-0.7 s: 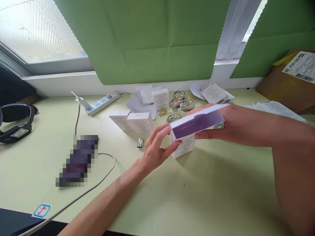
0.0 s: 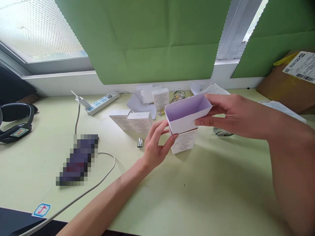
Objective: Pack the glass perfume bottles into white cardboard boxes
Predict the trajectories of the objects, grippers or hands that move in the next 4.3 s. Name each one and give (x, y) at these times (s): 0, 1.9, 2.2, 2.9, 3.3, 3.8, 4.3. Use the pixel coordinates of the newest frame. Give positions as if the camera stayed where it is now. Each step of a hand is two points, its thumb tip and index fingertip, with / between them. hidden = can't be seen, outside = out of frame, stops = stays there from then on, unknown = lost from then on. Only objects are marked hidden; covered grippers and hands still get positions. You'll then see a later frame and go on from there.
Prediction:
white folded cardboard insert: (188, 115) (186, 121) (186, 123) (185, 124) (185, 125) (185, 127) (184, 129)
right hand: (201, 122)/(189, 113) (195, 129)/(199, 126) (195, 133)/(194, 130) unknown

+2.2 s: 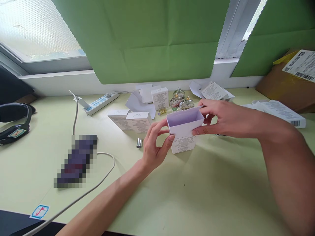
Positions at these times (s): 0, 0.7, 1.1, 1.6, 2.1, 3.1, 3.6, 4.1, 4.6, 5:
white folded cardboard insert: (185, 123) (185, 124) (184, 124) (184, 126) (183, 128) (184, 130) (182, 131) (183, 134) stops
left hand: (172, 137)/(169, 121) (171, 137)/(170, 123) (173, 137)/(169, 122) (173, 137)/(172, 125) (175, 138)/(173, 129) (175, 138)/(173, 130) (176, 138)/(173, 132) (177, 139)/(176, 132) stops

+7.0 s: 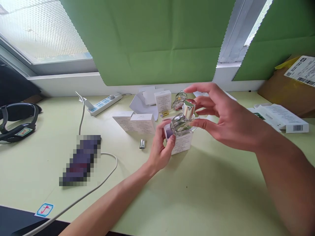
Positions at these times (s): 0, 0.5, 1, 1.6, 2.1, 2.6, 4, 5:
glass perfume bottle with silver cap: (183, 122) (180, 122) (179, 127) (179, 130) (180, 134) (182, 138) (178, 135) (178, 133)
left hand: (173, 135)/(172, 123) (175, 138)/(173, 124) (177, 139)/(175, 124) (177, 139)/(177, 124) (181, 142)/(178, 124) (182, 144)/(176, 125) (176, 132)/(173, 123) (172, 125)/(172, 125)
right hand: (191, 122)/(183, 94) (188, 122)/(176, 104) (187, 128)/(174, 119) (184, 134)/(180, 125) (183, 134)/(180, 138) (189, 138)/(184, 143) (192, 127)/(177, 124) (190, 127)/(177, 124)

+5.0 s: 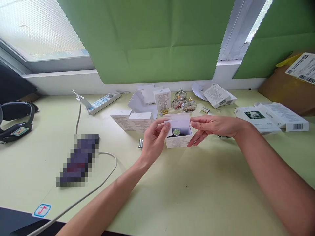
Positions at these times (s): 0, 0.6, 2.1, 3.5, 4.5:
left hand: (171, 124)/(171, 124) (171, 128)/(165, 119) (170, 133)/(171, 135) (175, 134)/(178, 128) (174, 131)/(178, 124)
right hand: (190, 126)/(176, 123) (185, 129)/(173, 121) (182, 126)/(172, 122) (186, 128)/(175, 123) (185, 130)/(176, 126)

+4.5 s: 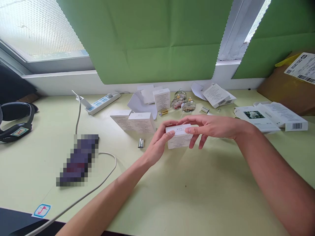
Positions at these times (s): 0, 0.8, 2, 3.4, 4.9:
white printed perfume box: (179, 136) (179, 137) (179, 131) (164, 122) (164, 122)
white perfume box with green picture: (256, 118) (256, 118) (256, 118) (256, 118) (200, 148)
left hand: (174, 131)/(177, 124) (175, 132)/(178, 123) (170, 137)/(169, 120) (159, 130)/(161, 120) (184, 128)/(192, 132)
right hand: (184, 130)/(175, 126) (180, 132)/(173, 128) (186, 129)/(176, 113) (272, 99)/(276, 94) (221, 135)/(204, 140)

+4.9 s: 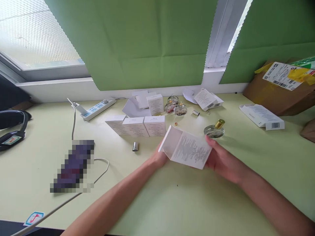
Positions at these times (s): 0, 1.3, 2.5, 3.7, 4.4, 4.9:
white perfume box with green picture: (187, 149) (180, 156) (182, 159) (184, 162) (183, 162) (182, 164)
white folded cardboard insert: (133, 108) (133, 108) (133, 108) (132, 108) (127, 96) (155, 90)
left hand: (173, 131)/(182, 134) (171, 135)/(181, 135) (178, 142)/(179, 132) (129, 105)/(123, 106) (118, 85)/(113, 87) (139, 80)/(143, 83)
right hand: (206, 137)/(192, 141) (185, 176)/(183, 144) (189, 157)/(187, 140) (190, 154)/(186, 145) (188, 160)/(183, 146) (199, 139)/(190, 131)

